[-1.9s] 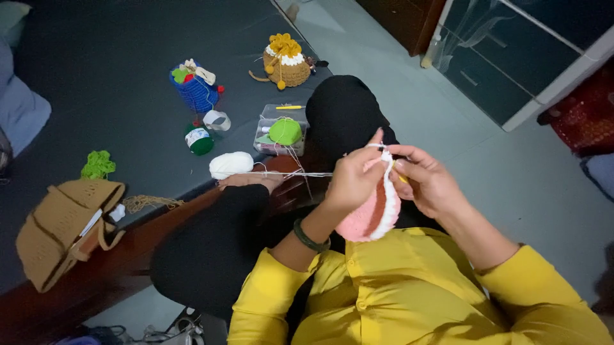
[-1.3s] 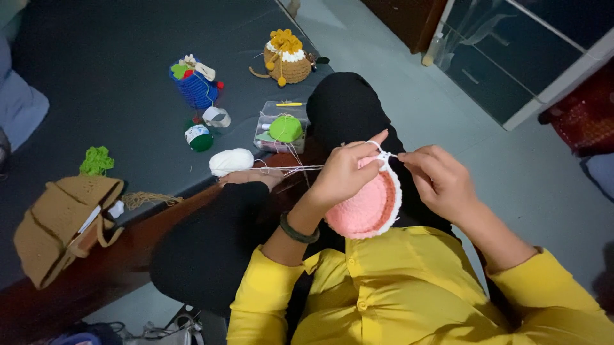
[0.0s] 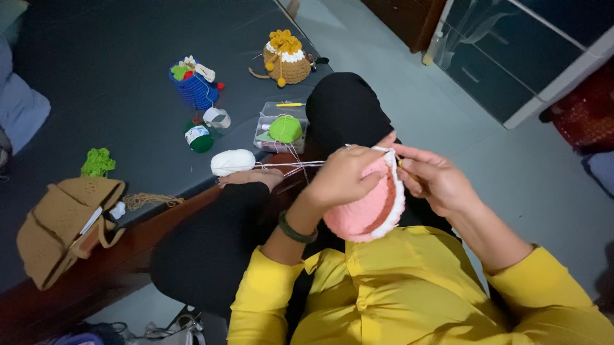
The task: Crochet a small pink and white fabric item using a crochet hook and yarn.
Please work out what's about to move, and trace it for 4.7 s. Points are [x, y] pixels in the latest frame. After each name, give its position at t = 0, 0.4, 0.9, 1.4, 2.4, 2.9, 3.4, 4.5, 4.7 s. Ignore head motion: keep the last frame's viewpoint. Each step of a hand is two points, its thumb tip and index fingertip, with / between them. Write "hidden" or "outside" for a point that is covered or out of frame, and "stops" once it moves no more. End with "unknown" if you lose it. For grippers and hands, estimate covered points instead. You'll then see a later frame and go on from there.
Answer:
pink and white crochet piece: [367, 204] [369, 197] [371, 199] [384, 194] [374, 198] [365, 205] [380, 200] [368, 202] [361, 203]
yellow-handled crochet hook: [402, 164] [394, 163] [403, 165] [403, 157] [396, 161] [395, 173] [399, 160] [395, 163] [389, 165]
left hand: [384, 178]/[387, 155] [369, 174]/[377, 149] [375, 173]/[380, 160] [379, 163]/[376, 124] [385, 159]/[385, 151] [376, 178]/[381, 174] [393, 166]/[387, 160] [377, 181]/[376, 173] [373, 178]/[372, 170]
right hand: [405, 165]/[394, 147] [413, 168]/[388, 159] [410, 179]/[394, 172] [402, 161]/[403, 143] [403, 161]/[391, 145] [414, 165]/[387, 170] [404, 159]/[398, 147] [401, 165]/[382, 152] [394, 167]/[375, 155]

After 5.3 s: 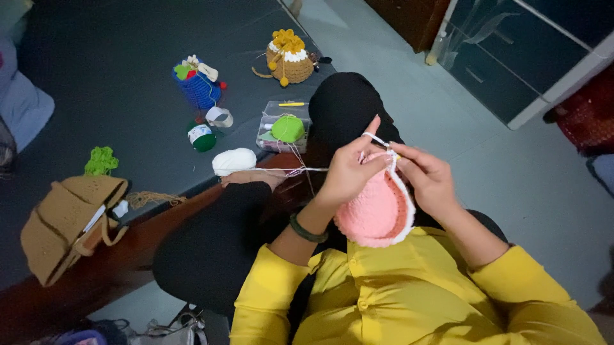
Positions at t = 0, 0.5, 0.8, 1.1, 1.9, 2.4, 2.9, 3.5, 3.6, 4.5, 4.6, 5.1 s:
pink and white crochet piece: [376, 204] [372, 208] [363, 208] [369, 208] [373, 202] [360, 213] [366, 213] [377, 209] [375, 210] [359, 216] [359, 216] [368, 213]
yellow-handled crochet hook: [397, 157] [406, 159] [407, 166] [399, 170] [404, 155] [409, 173] [402, 178] [404, 161] [405, 161] [397, 170] stops
left hand: [390, 160]/[384, 125] [382, 167]/[378, 122] [379, 170]/[383, 130] [383, 170]/[393, 146] [380, 164]/[385, 136] [381, 187]/[378, 179] [384, 184]/[393, 174] [392, 165]/[390, 133] [388, 164]/[389, 130] [372, 175]/[382, 180] [375, 173]/[387, 178] [387, 176]/[390, 176]
right hand: [398, 162]/[392, 146] [410, 159]/[402, 155] [419, 168]/[407, 167] [407, 173]/[385, 161] [413, 159]/[403, 155] [429, 174]/[412, 175] [410, 177]/[391, 168] [411, 165]/[401, 151] [412, 164]/[401, 154] [421, 174]/[399, 171] [421, 176]/[399, 173] [414, 175]/[395, 161]

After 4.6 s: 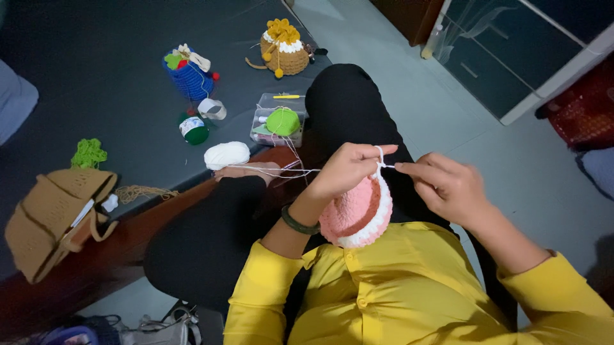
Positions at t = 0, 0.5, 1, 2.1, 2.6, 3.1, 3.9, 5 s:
pink and white crochet piece: [357, 211] [366, 208] [378, 190] [385, 192] [365, 197] [368, 198] [365, 201] [368, 196]
yellow-handled crochet hook: [396, 167] [399, 164] [405, 153] [403, 154] [403, 162] [396, 159] [399, 168] [401, 166]
left hand: [374, 168]/[386, 173] [385, 171]/[388, 171] [378, 171]/[386, 140] [387, 165]/[387, 124] [383, 176]/[392, 161] [387, 170]/[382, 171] [383, 177]/[389, 166] [383, 170]/[389, 166]
right hand: [420, 171]/[399, 168] [413, 169]/[393, 155] [420, 161]/[405, 147] [406, 157]/[401, 145] [427, 165]/[398, 161] [413, 166]/[390, 156] [418, 162]/[389, 163] [425, 169]/[398, 164]

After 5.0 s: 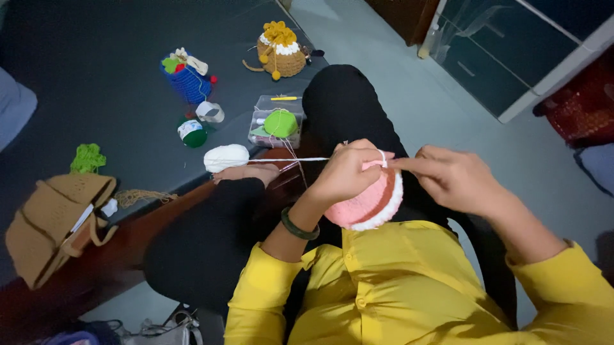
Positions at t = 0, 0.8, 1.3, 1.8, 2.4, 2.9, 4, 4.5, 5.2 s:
pink and white crochet piece: [366, 196] [369, 197] [373, 201] [356, 210] [370, 204] [369, 197] [359, 203] [366, 190] [362, 194]
yellow-handled crochet hook: [398, 166] [393, 157] [402, 151] [404, 162] [395, 166] [399, 149] [392, 166] [396, 149] [400, 158]
left hand: [381, 171]/[387, 166] [385, 168]/[383, 148] [380, 160]/[376, 123] [370, 169]/[384, 146] [387, 156]/[391, 137] [378, 158]/[377, 127] [379, 169]/[380, 165] [370, 167]/[376, 139] [372, 166]/[378, 151]
right hand: [422, 169]/[395, 164] [402, 158]/[382, 147] [403, 152]/[406, 138] [408, 161]/[400, 160] [391, 157]/[384, 141] [403, 151]/[397, 147] [399, 168]/[383, 157] [403, 156]/[393, 142] [404, 168]/[382, 162]

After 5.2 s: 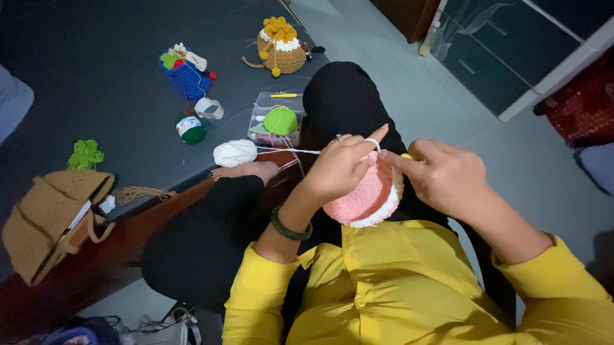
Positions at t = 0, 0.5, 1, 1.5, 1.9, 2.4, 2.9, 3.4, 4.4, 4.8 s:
pink and white crochet piece: [366, 193] [371, 187] [373, 189] [368, 187] [359, 190] [375, 192] [358, 190] [362, 194] [359, 193] [351, 197]
yellow-handled crochet hook: [405, 156] [391, 152] [398, 150] [394, 154] [390, 154] [394, 153] [406, 154] [385, 153] [395, 150] [395, 156]
left hand: [375, 165]/[382, 149] [380, 157]/[376, 119] [379, 160]/[384, 151] [377, 149]/[385, 128] [370, 160]/[375, 151] [376, 157]/[377, 141] [374, 163]/[381, 151] [367, 165]/[370, 158] [368, 156]/[376, 123] [363, 163]/[384, 147]
right hand: [408, 166]/[387, 160] [392, 153]/[384, 140] [408, 155]/[390, 145] [396, 151]/[383, 137] [404, 156]/[380, 146] [402, 156]/[380, 147] [410, 158]/[384, 153] [394, 157]/[375, 148] [401, 147]/[393, 148] [399, 152]/[393, 155]

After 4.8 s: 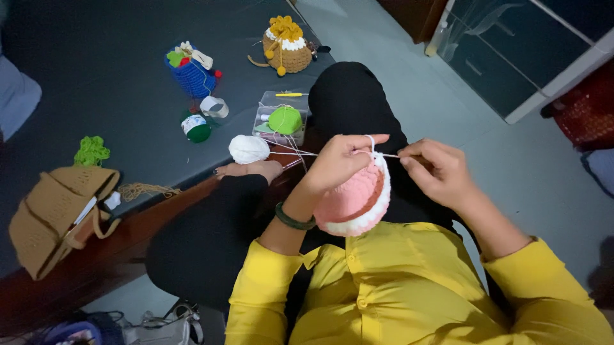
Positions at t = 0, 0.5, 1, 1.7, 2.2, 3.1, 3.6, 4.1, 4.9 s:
left hand: [367, 163]/[388, 147] [366, 164]/[375, 164] [367, 164]/[380, 154] [371, 165]/[376, 167] [375, 168]/[387, 153] [374, 168]/[388, 134] [374, 170]/[390, 142] [371, 173]/[389, 146] [377, 167]/[389, 128]
right hand: [404, 153]/[398, 155] [404, 156]/[397, 155] [400, 155]/[393, 153] [402, 156]/[395, 156] [402, 161]/[394, 159] [404, 158]/[400, 157] [406, 157]/[399, 158] [409, 160]/[403, 159] [397, 167]/[383, 152]

